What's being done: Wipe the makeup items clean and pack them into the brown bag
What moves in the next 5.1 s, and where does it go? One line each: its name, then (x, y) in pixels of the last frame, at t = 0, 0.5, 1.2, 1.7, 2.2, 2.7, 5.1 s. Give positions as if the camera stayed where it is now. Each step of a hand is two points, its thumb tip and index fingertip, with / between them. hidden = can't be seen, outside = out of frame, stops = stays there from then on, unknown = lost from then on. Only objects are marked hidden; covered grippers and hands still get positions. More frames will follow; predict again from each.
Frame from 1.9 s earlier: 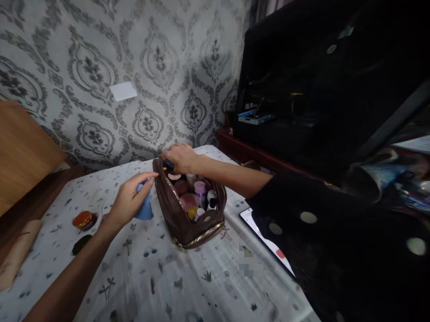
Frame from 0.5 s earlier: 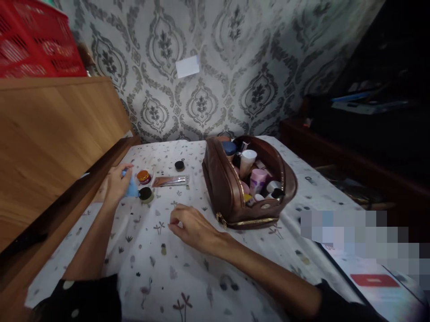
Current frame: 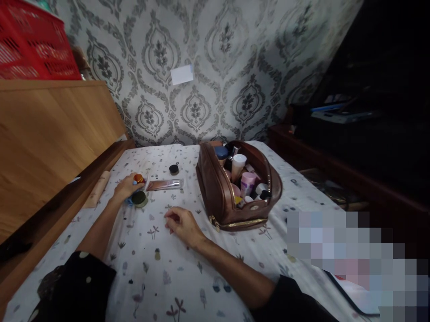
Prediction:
light blue cloth: (130, 201) (150, 203) (164, 205) (164, 216) (161, 220) (157, 218) (157, 226)
red jar with gold lid: (138, 180) (162, 183) (170, 208) (171, 211) (170, 213) (165, 212) (169, 208)
left hand: (143, 182)/(139, 177) (160, 186)/(157, 173) (165, 201)/(168, 191) (167, 201)/(171, 197) (165, 194)/(168, 195) (160, 189)/(165, 199) (164, 189)/(171, 197)
right hand: (168, 222)/(165, 220) (173, 200)/(171, 198) (170, 206)/(173, 201) (162, 217)/(169, 205) (159, 223)/(166, 204) (162, 223)/(166, 204) (164, 219)/(164, 197)

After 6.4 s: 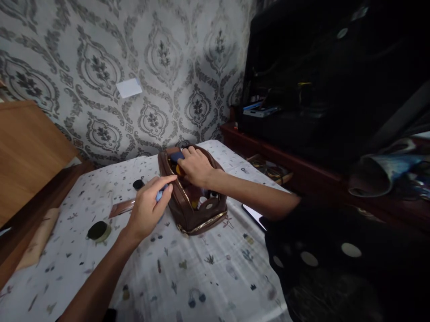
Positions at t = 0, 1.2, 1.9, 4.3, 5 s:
light blue cloth: (160, 194) (86, 239) (135, 235) (132, 223) (133, 226)
green jar with dark lid: (99, 233) (98, 232) (147, 230) (145, 227) (143, 228)
left hand: (170, 185)/(177, 178) (95, 220)/(96, 219) (148, 225)/(149, 220) (129, 221)/(136, 207) (133, 221)/(138, 206)
right hand: (184, 173)/(182, 167) (128, 264)/(128, 266) (136, 254)/(140, 224) (145, 228)/(146, 221) (144, 223)/(148, 212)

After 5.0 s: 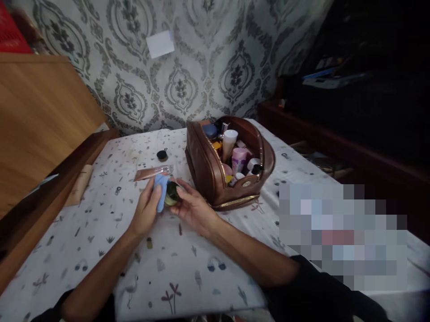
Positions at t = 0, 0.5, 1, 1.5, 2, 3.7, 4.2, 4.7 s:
light blue cloth: (161, 190) (157, 187) (157, 197) (147, 190) (208, 166) (165, 163) hidden hidden
green jar with dark lid: (171, 193) (167, 195) (168, 195) (164, 186) (231, 129) (224, 159) stops
left hand: (163, 185)/(166, 172) (163, 188)/(165, 176) (160, 179)/(166, 186) (151, 170)/(156, 180) (220, 163)/(219, 151) (172, 156)/(169, 152) unknown
right hand: (174, 187)/(175, 180) (165, 191)/(165, 187) (166, 204)/(165, 186) (166, 197)/(159, 174) (231, 134)/(229, 113) (234, 133)/(227, 131) (161, 221)/(157, 216) (170, 191)/(167, 189)

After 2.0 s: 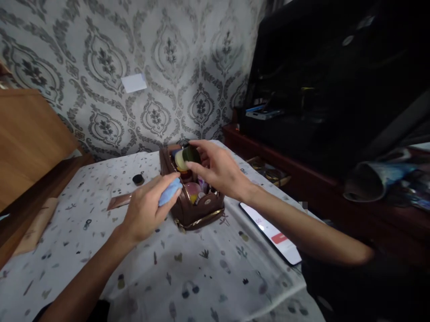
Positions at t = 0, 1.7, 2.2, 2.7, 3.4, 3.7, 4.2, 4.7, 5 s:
light blue cloth: (169, 191) (135, 191) hidden hidden (132, 231) (126, 235) (120, 233) (124, 235) (119, 232)
green jar with dark lid: (186, 159) (190, 181) stops
small jar with black lid: (138, 180) (138, 180) hidden hidden (141, 226) (137, 228) (133, 234) (137, 236) (132, 243)
left hand: (178, 188)/(179, 177) (141, 183)/(141, 179) unknown
right hand: (186, 164)/(184, 146) (191, 161)/(187, 159) (132, 252)/(128, 246) (143, 217)/(141, 215) (141, 218)/(142, 227) (133, 229)/(136, 232) (123, 253)/(132, 232) (130, 253)/(131, 228) (126, 259)/(126, 235)

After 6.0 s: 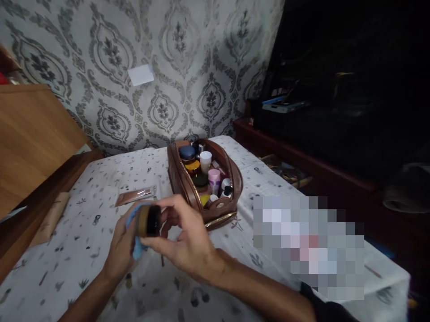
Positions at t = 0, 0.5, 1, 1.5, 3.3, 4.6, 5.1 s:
light blue cloth: (136, 229) (205, 239) (203, 239) (202, 235) (199, 237) (141, 200) (148, 222)
small jar with black lid: (148, 221) (202, 167) (205, 183) hidden (206, 194) stops
metallic rose-gold tube: (136, 196) (136, 196) (136, 196) (136, 196) (136, 196) (130, 199) (158, 215)
left hand: (144, 216)/(151, 211) (197, 239)/(212, 207) (201, 243)/(210, 205) (207, 246)/(210, 206) (201, 240)/(211, 214) (140, 204)/(145, 197) (155, 199)/(149, 187)
right hand: (135, 244)/(154, 210) (202, 176)/(206, 160) (212, 186)/(208, 181) unknown

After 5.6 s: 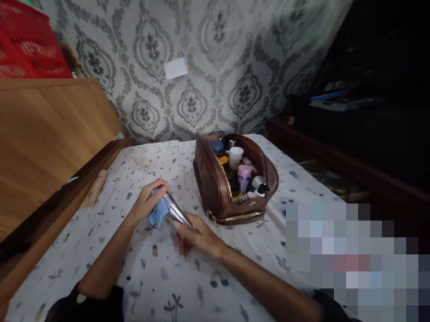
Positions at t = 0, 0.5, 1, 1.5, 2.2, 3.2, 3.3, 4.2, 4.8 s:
light blue cloth: (158, 208) (156, 211) (154, 212) (157, 211) (163, 211) (167, 231) (167, 231) (136, 192) (180, 205)
metallic rose-gold tube: (175, 210) (167, 214) (167, 228) (166, 225) (167, 232) (144, 235) (143, 236) (153, 204) (170, 188)
left hand: (167, 187)/(167, 194) (162, 187)/(166, 197) (161, 186)/(166, 198) (159, 182)/(168, 195) (157, 183)/(178, 192) (178, 232)/(182, 225) (177, 235)/(180, 228) (144, 185)/(144, 191) (184, 199)/(187, 200)
right hand: (172, 222)/(175, 225) (172, 223)/(176, 230) (173, 219)/(175, 227) (174, 219)/(170, 228) (172, 226)/(170, 233) (175, 221)/(175, 206) (174, 221)/(176, 210) (173, 223)/(181, 213) (178, 215)/(183, 210)

